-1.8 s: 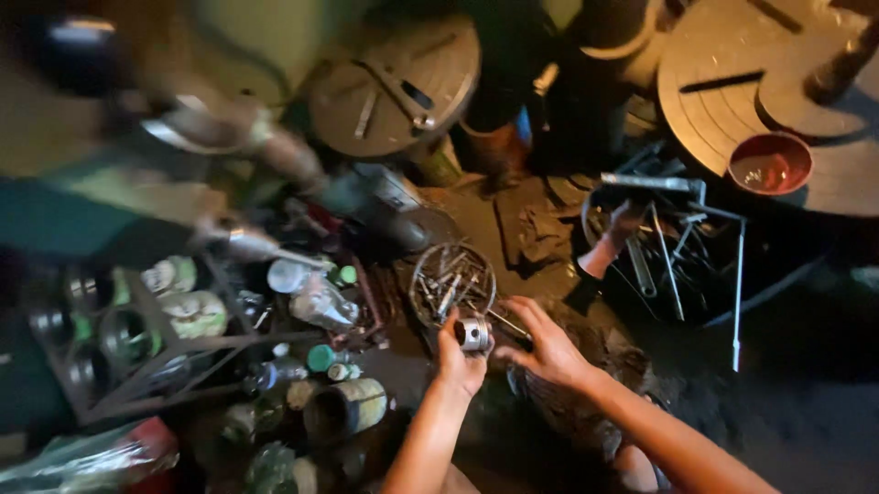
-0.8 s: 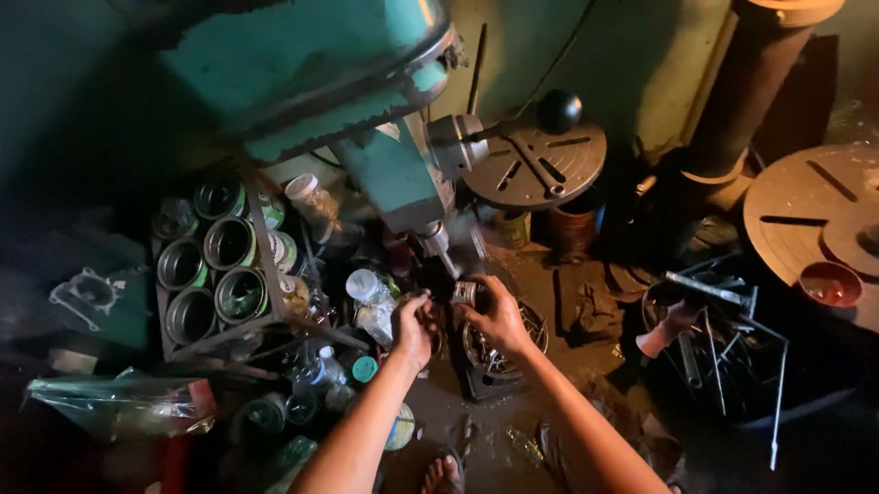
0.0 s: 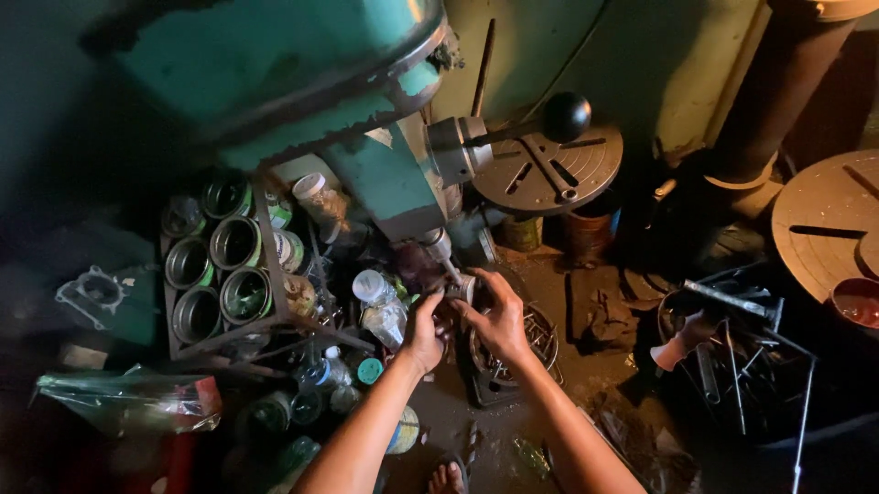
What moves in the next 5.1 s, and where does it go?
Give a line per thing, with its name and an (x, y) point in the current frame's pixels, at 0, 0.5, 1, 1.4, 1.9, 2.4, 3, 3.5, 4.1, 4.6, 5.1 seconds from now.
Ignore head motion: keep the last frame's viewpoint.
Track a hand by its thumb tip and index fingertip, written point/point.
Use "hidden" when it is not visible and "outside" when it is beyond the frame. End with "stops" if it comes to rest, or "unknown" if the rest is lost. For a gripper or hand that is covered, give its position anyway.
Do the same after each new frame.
small silver engine piston: (461, 288) (455, 276) (452, 273) (454, 272) (444, 278) (454, 269) (454, 281) (466, 298) (492, 359) (535, 387) hidden
left hand: (439, 290)/(452, 290) (426, 287)/(440, 291) (446, 298)/(437, 262) (446, 297)/(431, 268) (456, 292)/(449, 265) (437, 290)/(427, 267) (323, 209)/(307, 187) (313, 198)/(298, 180) (445, 289)/(442, 292) (457, 304)/(458, 290) (453, 296)/(457, 289)
right hand: (457, 304)/(471, 269) (449, 292)/(462, 253) (469, 257)/(456, 250) (443, 285)/(462, 247) (463, 272)/(462, 242) (447, 284)/(465, 252) (453, 292)/(460, 262) (471, 304)/(474, 283) (485, 366)/(496, 355) (525, 384)/(544, 372) (459, 300)/(453, 306)

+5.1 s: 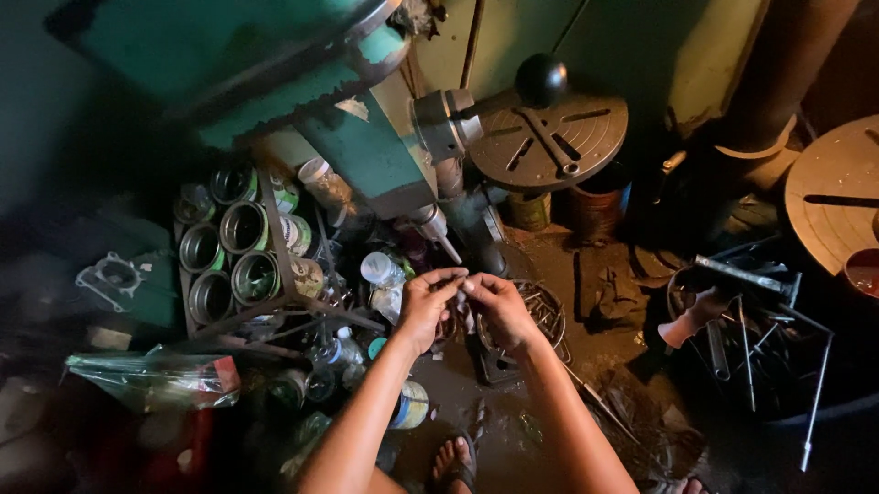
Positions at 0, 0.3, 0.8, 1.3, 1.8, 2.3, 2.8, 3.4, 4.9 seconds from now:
small strip of gray sandpaper: (461, 284) (463, 279) (461, 271) (467, 265) (463, 266) stops
left hand: (460, 282)/(464, 275) (451, 274)/(457, 268) (455, 273)/(445, 254) (438, 254)/(436, 226) (446, 220)/(432, 210) (454, 271)/(456, 260) (459, 266)/(461, 259) (457, 266)/(462, 255) (457, 258)/(464, 256)
right hand: (466, 285)/(461, 292) (468, 289)/(469, 285) (472, 276)/(472, 273) (473, 270)/(479, 265) (467, 279)/(473, 267) (467, 275)/(470, 260) (466, 281)/(470, 262) (462, 279)/(468, 261) (465, 266)/(471, 266)

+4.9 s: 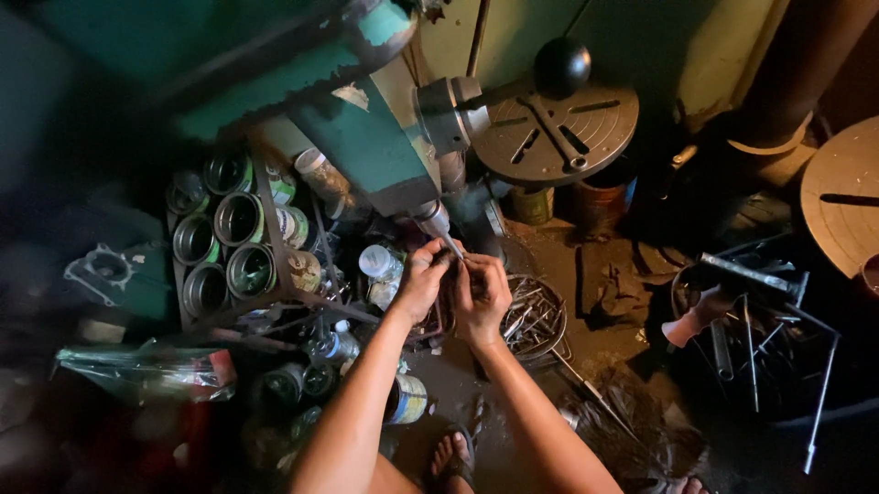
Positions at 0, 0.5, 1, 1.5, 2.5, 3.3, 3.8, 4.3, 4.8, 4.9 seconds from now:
small silver engine piston: (570, 419) hidden hidden hidden hidden hidden (566, 423) (511, 323) (462, 275) (458, 273)
left hand: (455, 252)/(462, 251) (448, 265)/(455, 248) (451, 265)/(457, 260) (437, 257)/(434, 237) (312, 176)/(274, 144) (452, 284)/(451, 256) (464, 276)/(463, 242) (453, 282)/(454, 243) stops
right hand: (463, 262)/(469, 262) (467, 262)/(473, 253) (469, 259)/(470, 246) (452, 267)/(464, 248) (456, 255)/(464, 241) (463, 263)/(464, 241) (570, 426)/(572, 397) (509, 335)/(521, 306) (472, 289)/(483, 251) (466, 289)/(477, 250)

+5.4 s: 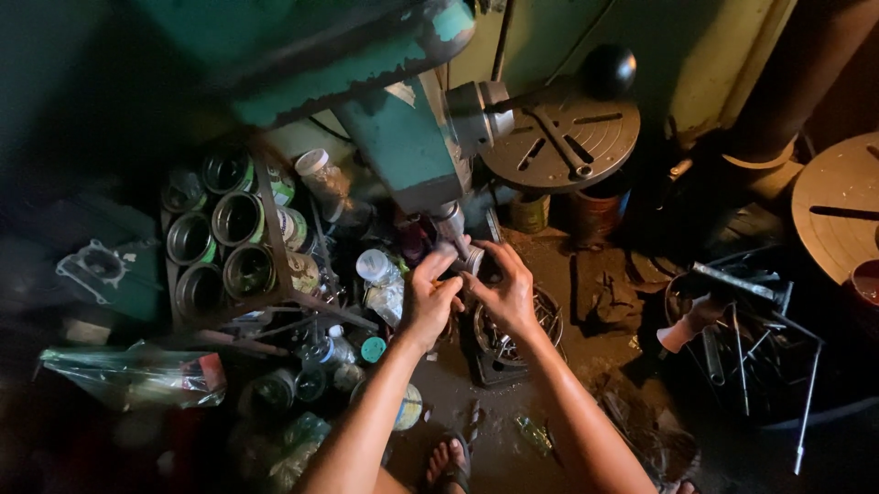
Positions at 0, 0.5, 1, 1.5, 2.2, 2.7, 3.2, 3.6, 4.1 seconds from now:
small silver engine piston: (468, 258) (460, 259) (469, 261) (484, 283) (519, 345) (575, 421) (591, 435) stops
small strip of gray sandpaper: hidden hidden hidden hidden (491, 333) (484, 318) (479, 302) (483, 283) (470, 265)
left hand: (457, 279)/(456, 247) (453, 278)/(447, 236) (448, 271)/(444, 241) (318, 135)/(314, 119) (500, 332)/(495, 329) (478, 294)/(477, 294) (472, 297)/(470, 290) (473, 283)/(465, 274) (459, 270)/(453, 256)
right hand: (467, 276)/(479, 243) (468, 262)/(471, 229) (481, 253)/(470, 227) (493, 280)/(485, 262) (485, 353)/(483, 330) (565, 421)/(580, 412) (521, 352)/(541, 333) (482, 290)/(485, 284) (477, 270)/(476, 267)

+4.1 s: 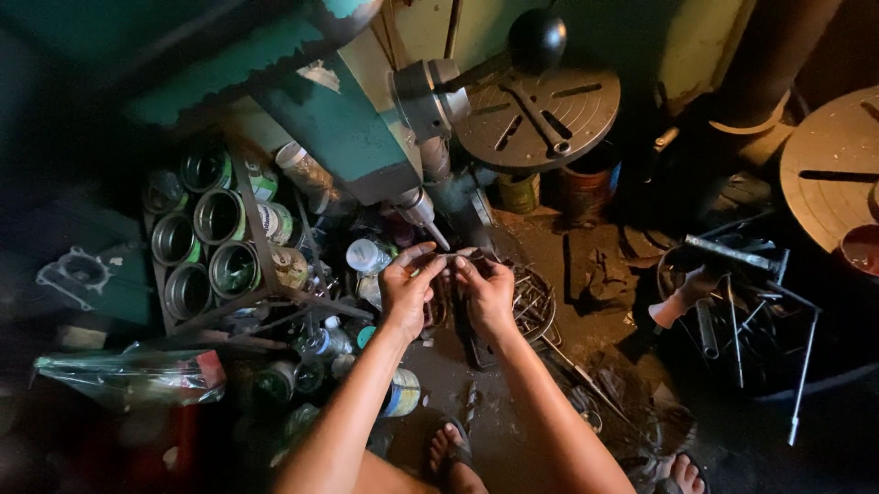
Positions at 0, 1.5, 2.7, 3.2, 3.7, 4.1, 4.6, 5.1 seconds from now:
small strip of gray sandpaper: (453, 255) (446, 248) (446, 249) (446, 250) (447, 250) (439, 252) (437, 241) (437, 255)
left hand: (442, 262)/(435, 247) (433, 245)/(439, 234) (432, 250)/(436, 243) (438, 256)/(441, 248) (445, 256)/(444, 252) (435, 259)/(427, 251) (458, 247)/(428, 241) (424, 274)/(424, 265)
right hand: (461, 260)/(460, 257) (462, 271)/(462, 254) (454, 259)/(458, 252) (454, 252)/(466, 237) (456, 258)/(450, 238) (439, 260)/(452, 239) (443, 252)/(453, 235) (446, 254)/(446, 245)

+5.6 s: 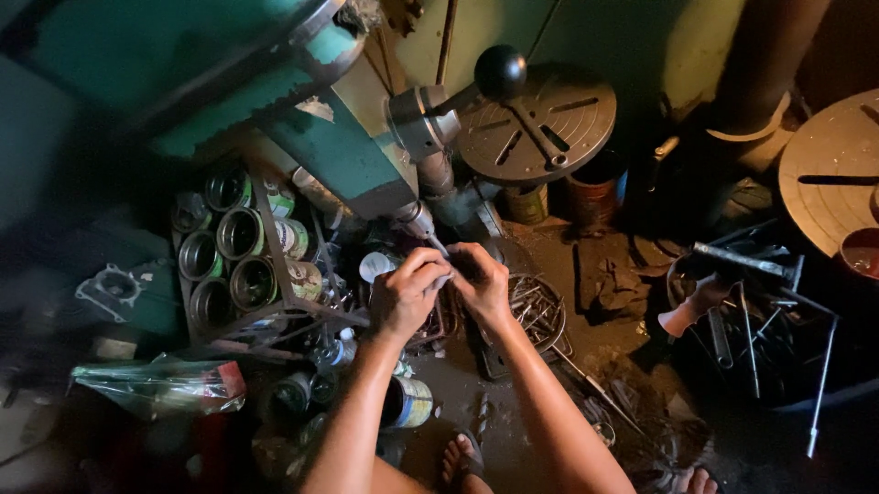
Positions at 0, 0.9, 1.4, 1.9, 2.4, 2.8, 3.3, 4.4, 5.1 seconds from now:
small silver engine piston: (604, 434) (604, 434) (595, 429) (588, 426) (594, 409) (478, 294) (447, 275) (429, 262) (431, 260)
small strip of gray sandpaper: (445, 265) (448, 254) (439, 247) (444, 256) (447, 253) (446, 255) (442, 257) hidden hidden
left hand: (447, 274)/(446, 268) (298, 173)/(292, 169) (426, 273)/(427, 247) (447, 277)/(448, 250) (445, 283)/(448, 244) (444, 285)/(447, 247) (443, 285)/(446, 247) (425, 284)/(423, 239) (446, 273)/(429, 244)
right hand: (450, 270)/(456, 249) (447, 261)/(454, 250) (443, 254)/(449, 243) (590, 410)/(579, 395) (591, 416)/(595, 395) (483, 307)/(498, 269) (457, 286)/(468, 251) (442, 266)/(448, 233) (435, 268)/(463, 236)

